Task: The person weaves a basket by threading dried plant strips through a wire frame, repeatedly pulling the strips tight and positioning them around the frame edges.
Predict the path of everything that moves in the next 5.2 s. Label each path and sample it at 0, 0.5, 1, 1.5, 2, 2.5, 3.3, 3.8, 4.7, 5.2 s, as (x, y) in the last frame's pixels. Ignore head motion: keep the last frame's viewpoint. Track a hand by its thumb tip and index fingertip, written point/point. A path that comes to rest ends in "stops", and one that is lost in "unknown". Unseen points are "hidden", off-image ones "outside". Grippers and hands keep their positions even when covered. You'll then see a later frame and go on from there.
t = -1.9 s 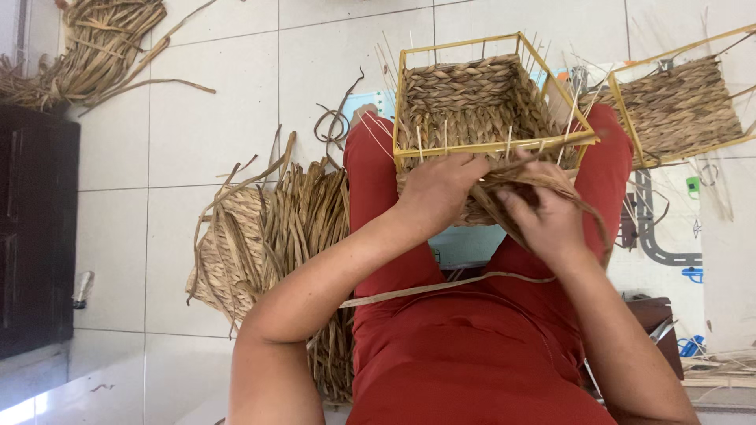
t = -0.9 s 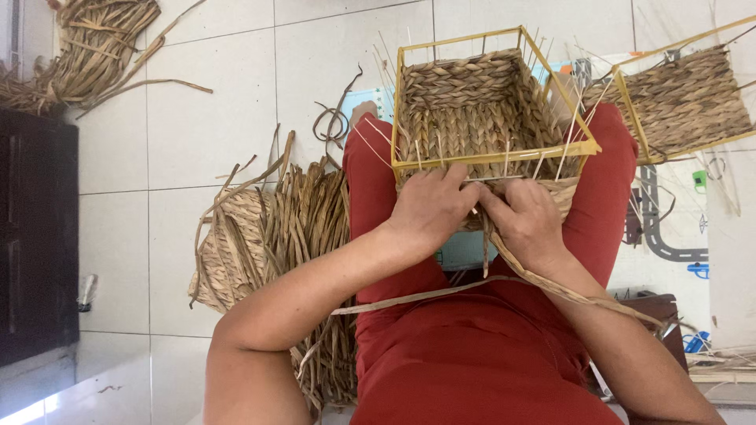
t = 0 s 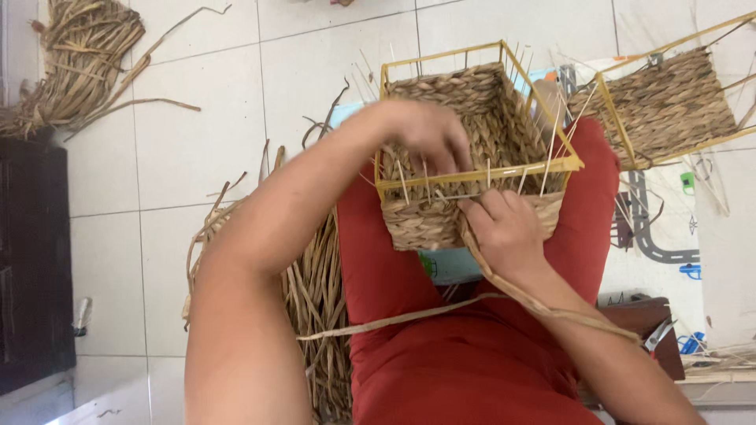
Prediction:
woven basket with yellow wire frame: (472, 148) (467, 156) (464, 155) (463, 160) (459, 158) (460, 156) (460, 160) (465, 152) stops
long dried strip with curled end: (543, 309) (541, 309) (538, 303) (480, 300) hidden hidden hidden hidden hidden (446, 274)
left hand: (455, 170)/(464, 170) (453, 208)/(457, 204) (450, 197)/(458, 199) (448, 144)/(451, 143) (365, 14)/(333, 21) (473, 193)/(466, 196) (499, 197)/(492, 213) (400, 120)/(407, 108) (456, 197)/(456, 194) (388, 197)/(413, 205)
right hand: (467, 222)/(462, 205) (468, 233)/(459, 215) (461, 236)/(460, 226) (465, 239)/(461, 224) (495, 255)/(493, 243) (497, 239)/(498, 217) (529, 222)/(523, 210) (516, 208)/(497, 193) (460, 204)/(443, 188) (538, 337)/(525, 314)

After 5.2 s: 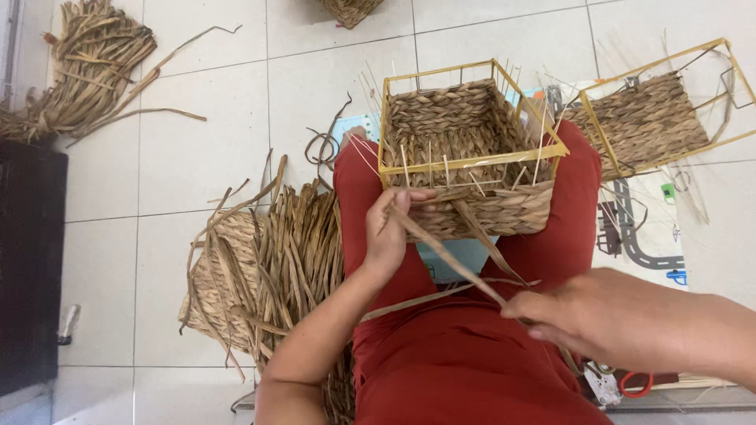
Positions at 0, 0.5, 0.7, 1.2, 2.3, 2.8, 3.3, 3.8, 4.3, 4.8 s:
woven basket with yellow wire frame: (467, 151) (473, 153) (475, 149) (474, 149) (466, 148) (465, 164) (467, 163) (466, 162) (459, 164) (454, 161)
long dried strip with curled end: (455, 262) (586, 249) (647, 259) (559, 212) (660, 188) (655, 241) (642, 220) (601, 309) (614, 221) (606, 224)
dried brown plant strip: (514, 274) (514, 274) (514, 274) (491, 235) (593, 267) (600, 273) (610, 215) (582, 293) (599, 209) (617, 258)
left hand: (399, 192)/(422, 200) (468, 219)/(479, 199) (460, 195)/(466, 186) (484, 191)/(484, 181) (478, 192)/(481, 187) (480, 190)/(473, 189) (503, 189)/(497, 188) (500, 188)/(495, 186) stops
right hand: (542, 316)/(529, 296) (521, 202)/(514, 201) (551, 185)/(552, 190) (505, 244)/(497, 237) (561, 187)/(573, 155) (547, 207)/(559, 198) (680, 181)/(682, 178) (504, 262)/(502, 212) (534, 188)/(529, 174) (517, 220)/(520, 210)

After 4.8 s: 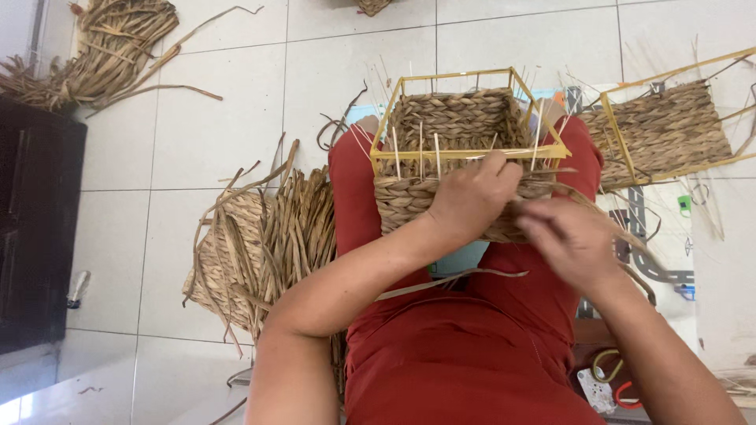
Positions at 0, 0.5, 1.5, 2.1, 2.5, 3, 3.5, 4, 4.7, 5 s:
woven basket with yellow wire frame: (463, 156) (463, 154) (464, 158) (458, 160) (456, 155) (461, 158) (456, 157) (445, 162) (439, 163) (438, 168)
long dried strip with curled end: (614, 230) (621, 218) (633, 192) (622, 192) (637, 193) (651, 198) (668, 188) (618, 195) (618, 264) (608, 262)
dried brown plant strip: (620, 264) hidden hidden (561, 223) (548, 214) (613, 295) (638, 145) (560, 247) (605, 198) (598, 215)
left hand: (505, 181)/(505, 179) (509, 182)/(500, 180) (518, 187)/(514, 189) (522, 186)/(522, 182) (537, 194)/(530, 183) (542, 211)/(538, 201) (543, 182)/(531, 178) (525, 187)/(525, 187) (515, 199)/(519, 188) (523, 208)/(533, 171)
right hand: (523, 220)/(527, 210) (537, 192)/(546, 190) (542, 188)/(531, 177) (562, 188)/(564, 184) (551, 222)/(566, 212) (571, 204)/(580, 198) (569, 205)/(579, 193) (553, 167)/(546, 164) (565, 169)/(560, 161) (578, 173)/(577, 157)

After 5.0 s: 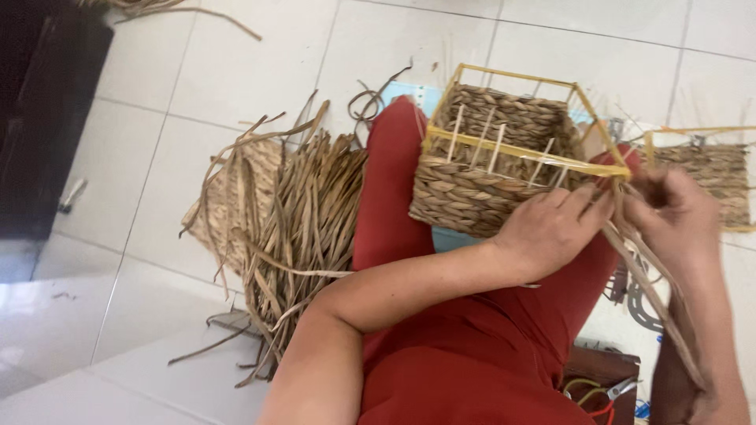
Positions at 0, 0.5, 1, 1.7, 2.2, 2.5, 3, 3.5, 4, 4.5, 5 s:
long dried strip with curled end: (650, 295) (639, 288) (639, 288) (639, 288) (639, 288) (639, 288) (639, 288) (639, 288) (639, 288) (613, 256) outside
dried brown plant strip: (644, 248) (630, 202) (630, 202) (630, 202) (630, 202) (630, 202) (604, 198) hidden hidden hidden hidden
thick tan dried plant strip: hidden hidden (335, 175) (391, 157) (599, 210) (642, 226) (615, 202) (617, 197) (619, 198) (620, 217) (622, 235)
left hand: (586, 221)/(609, 186) (313, 169)/(314, 165) (334, 190)/(334, 189) (439, 195)/(442, 188) (478, 183)/(485, 167) (625, 219)/(624, 210) (580, 199)/(586, 193) (590, 211)/(596, 207) (590, 223)/(601, 214) (599, 228)/(615, 222) (628, 218)/(622, 210)

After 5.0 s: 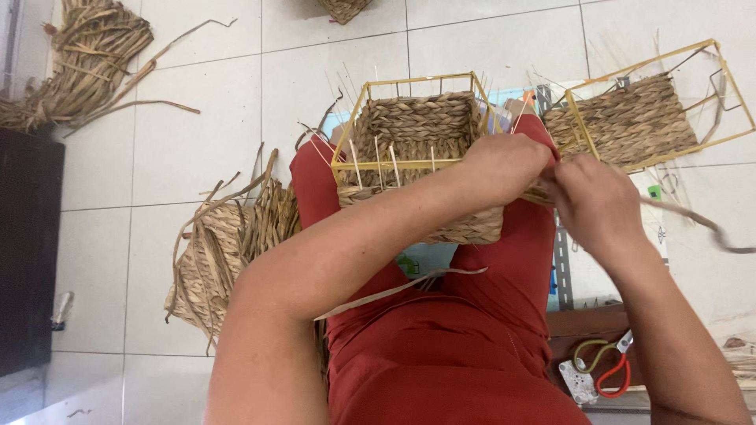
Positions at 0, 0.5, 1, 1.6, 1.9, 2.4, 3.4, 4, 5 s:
woven basket with yellow wire frame: (419, 161) (416, 159) (398, 163) (436, 227) (480, 179) (496, 168) (505, 166) stops
long dried strip with curled end: (656, 203) (656, 183) (610, 205) (541, 238) (497, 164) (480, 148) (528, 164) (526, 187) (531, 204)
dried brown plant strip: hidden hidden hidden (478, 306) (480, 266) (474, 254) (466, 241) hidden hidden
thick tan dried plant strip: (537, 198) (534, 197) (520, 194) (485, 339) (476, 293) (483, 288) (482, 277) (435, 187) (531, 169)
left hand: (536, 181)/(531, 175) (527, 168)/(523, 160) (477, 163)/(479, 152) (383, 259)/(398, 233) (374, 179)/(381, 167) (400, 165)/(400, 164) (411, 159)/(406, 161) (409, 170)/(415, 161) (418, 176)/(420, 159)
right hand: (543, 185)/(554, 178) (544, 185)/(557, 177) (516, 161)/(517, 159) (571, 126)/(547, 144) (604, 128)/(601, 125) (541, 161)/(563, 145) (452, 174)/(455, 174) (451, 198)/(444, 187) (439, 169)/(437, 171)

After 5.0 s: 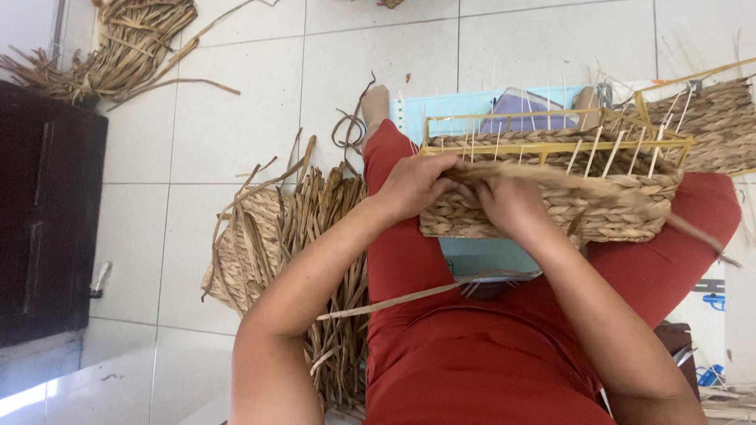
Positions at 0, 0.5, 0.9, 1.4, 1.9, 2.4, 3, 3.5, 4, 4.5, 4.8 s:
long dried strip with curled end: (579, 224) (585, 228) (501, 241) (508, 243) (498, 265) (532, 214) (575, 148) (561, 225) (611, 211) (623, 235) (635, 235)
thick tan dried plant strip: (579, 184) (587, 204) (612, 227) (613, 198) (617, 203) (635, 211) (535, 225) (539, 288) (529, 303) (534, 300) (538, 200)
left hand: (454, 185)/(457, 167) (463, 171)/(464, 169) (453, 176)/(455, 174) (459, 170)/(450, 162) (468, 173)/(467, 171) (475, 182)/(473, 175) (465, 178)/(471, 168) (459, 184)/(458, 183) (465, 190)/(473, 178) (476, 177)/(478, 173) (482, 183)/(483, 179)
right hand: (475, 178)/(473, 179) (482, 186)/(468, 187) (491, 178)/(492, 170) (534, 184)/(544, 176) (474, 223)/(481, 224) (529, 154)/(523, 153) (506, 212)/(515, 212) (484, 168)/(480, 176) (520, 177)/(522, 167) (514, 198)/(529, 198) (532, 198)/(540, 199)

